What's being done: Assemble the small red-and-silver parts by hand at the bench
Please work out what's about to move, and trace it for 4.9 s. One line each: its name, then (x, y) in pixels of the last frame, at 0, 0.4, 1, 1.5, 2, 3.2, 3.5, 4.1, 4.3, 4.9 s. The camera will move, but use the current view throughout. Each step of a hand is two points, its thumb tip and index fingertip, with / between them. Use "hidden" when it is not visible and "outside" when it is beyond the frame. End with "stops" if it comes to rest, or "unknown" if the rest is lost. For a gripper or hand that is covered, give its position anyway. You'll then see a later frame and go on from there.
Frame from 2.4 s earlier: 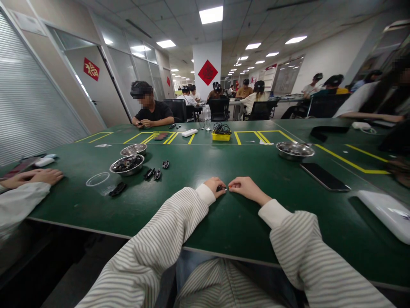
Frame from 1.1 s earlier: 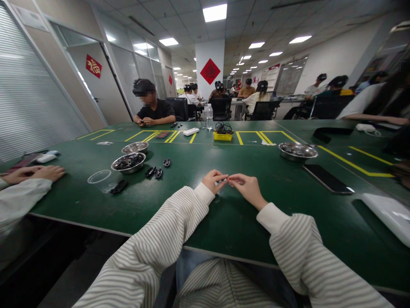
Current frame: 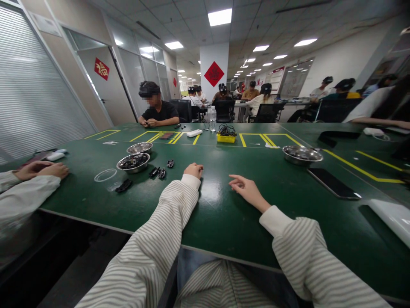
small dark and silver connector: hidden hidden hidden (182, 174) hidden (225, 184) (226, 184) (206, 179) (201, 178) (187, 174)
left hand: (202, 171)/(203, 169) (188, 171)/(189, 169) (191, 171)/(191, 171) (231, 191)/(234, 189) (184, 173)/(184, 171) (227, 187)/(229, 181) (227, 186)/(230, 182) (191, 170)/(193, 168) (190, 173)/(188, 164) (215, 180)/(216, 178)
right hand: (233, 186)/(228, 176) (232, 187)/(227, 179) (232, 188)/(227, 179) (238, 182)/(233, 178) (234, 190)/(228, 187) (232, 186)/(230, 183) (232, 186)/(230, 185) (233, 187)/(228, 183) stops

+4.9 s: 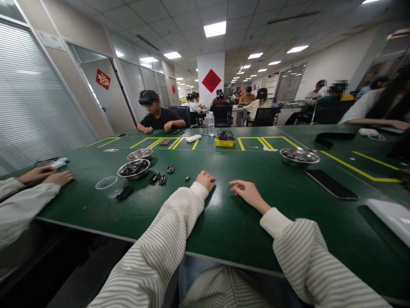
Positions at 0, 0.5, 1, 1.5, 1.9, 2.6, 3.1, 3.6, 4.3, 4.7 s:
small red plastic cap: hidden (231, 190) (232, 188) (231, 183) (231, 185) hidden hidden hidden (238, 196) (237, 196)
small dark and silver connector: (188, 179) (188, 179) (220, 186) (226, 184) (226, 185) (224, 183) hidden hidden (183, 179) (198, 181)
left hand: (214, 184)/(215, 182) (213, 182)/(209, 175) (219, 188)/(222, 184) (226, 189)/(228, 181) (228, 188)/(228, 183) (220, 183)/(223, 180) (188, 175)/(189, 173) (190, 177)/(189, 172) (232, 196)/(238, 191) (185, 179)/(185, 177)
right hand: (235, 188)/(229, 185) (233, 191)/(231, 188) (232, 190)/(230, 188) (234, 186)/(230, 183) (233, 187)/(229, 184) (232, 189)/(227, 183) (233, 190)/(228, 183) (233, 190)/(228, 184) (240, 186)/(235, 183) (241, 198)/(235, 195)

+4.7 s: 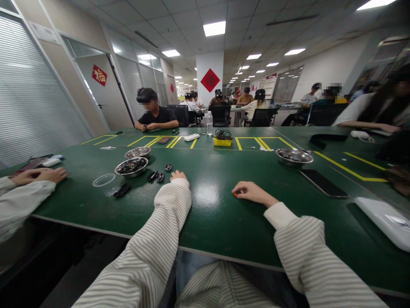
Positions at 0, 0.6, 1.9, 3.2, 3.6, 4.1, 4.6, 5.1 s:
small red plastic cap: (234, 194) (230, 183) (228, 185) (186, 172) (186, 172) (186, 172) (228, 189) (228, 186)
small dark and silver connector: (196, 179) (225, 183) (225, 185) hidden hidden (180, 176) (199, 180) (223, 185)
left hand: (183, 178)/(184, 176) (225, 186)/(228, 182) (227, 188)/(229, 183) (184, 175)/(182, 172) (199, 177)/(200, 177) (211, 183)/(215, 177) (201, 181)/(203, 176) (225, 189)/(227, 184)
right hand: (238, 196)/(233, 194) (233, 186)/(229, 184) (232, 186)/(230, 185) (231, 191)/(225, 185) (231, 191)/(225, 185) (234, 190)/(228, 186) (230, 191)/(228, 189) (230, 187)/(228, 183)

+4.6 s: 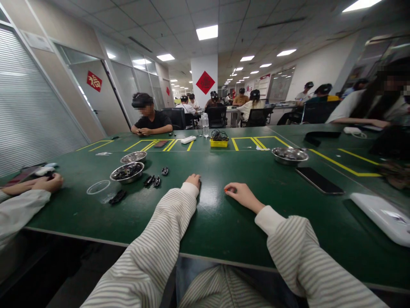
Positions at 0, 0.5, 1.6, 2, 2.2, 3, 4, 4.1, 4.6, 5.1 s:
small dark and silver connector: (196, 183) (220, 187) (219, 189) hidden hidden hidden hidden hidden (218, 189) (220, 191)
left hand: (198, 183)/(201, 179) (222, 191)/(224, 186) (223, 191)/(225, 187) (187, 175)/(187, 173) (181, 176)/(181, 174) (189, 177)/(190, 178) (186, 178)/(185, 176) (180, 179)/(180, 178) (216, 190)/(220, 185) (221, 193)/(220, 191)

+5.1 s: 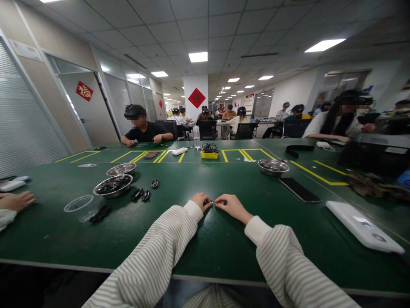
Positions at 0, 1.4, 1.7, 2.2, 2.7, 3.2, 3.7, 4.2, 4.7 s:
small dark and silver connector: (210, 203) (211, 200) (211, 200) hidden hidden hidden (174, 191) (191, 196) (212, 202)
left hand: (211, 205)/(210, 203) (214, 202)/(213, 201) (214, 202)/(213, 199) (206, 196)/(207, 195) (179, 189)/(179, 187) (181, 190)/(179, 187) (217, 209)/(219, 206) (183, 192)/(184, 190) (212, 205)/(215, 198)
right hand: (217, 205)/(215, 204) (216, 202)/(215, 199) (217, 200)/(215, 198) (218, 200)/(217, 199) (218, 203)/(215, 203) (217, 204)/(214, 205) (220, 197)/(217, 197) (217, 210)/(216, 208) (216, 205)/(214, 202)

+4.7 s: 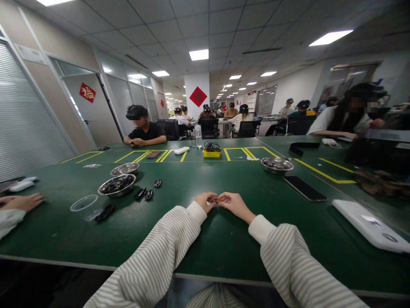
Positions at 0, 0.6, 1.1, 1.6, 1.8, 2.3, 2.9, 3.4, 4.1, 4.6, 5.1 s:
small red plastic cap: (219, 200) (219, 199) (218, 200) (218, 201) (218, 201) (218, 200) (218, 200) (217, 200) (217, 200) (219, 200) (199, 194)
left hand: (215, 205)/(217, 197) (216, 204)/(217, 196) (216, 203)/(217, 198) (216, 204)/(217, 200) (216, 204)/(217, 199) (216, 203)/(217, 199) (217, 203)/(218, 200) (217, 202)/(217, 199) (218, 202)/(217, 198) (217, 202)/(219, 199) (200, 191)/(202, 190)

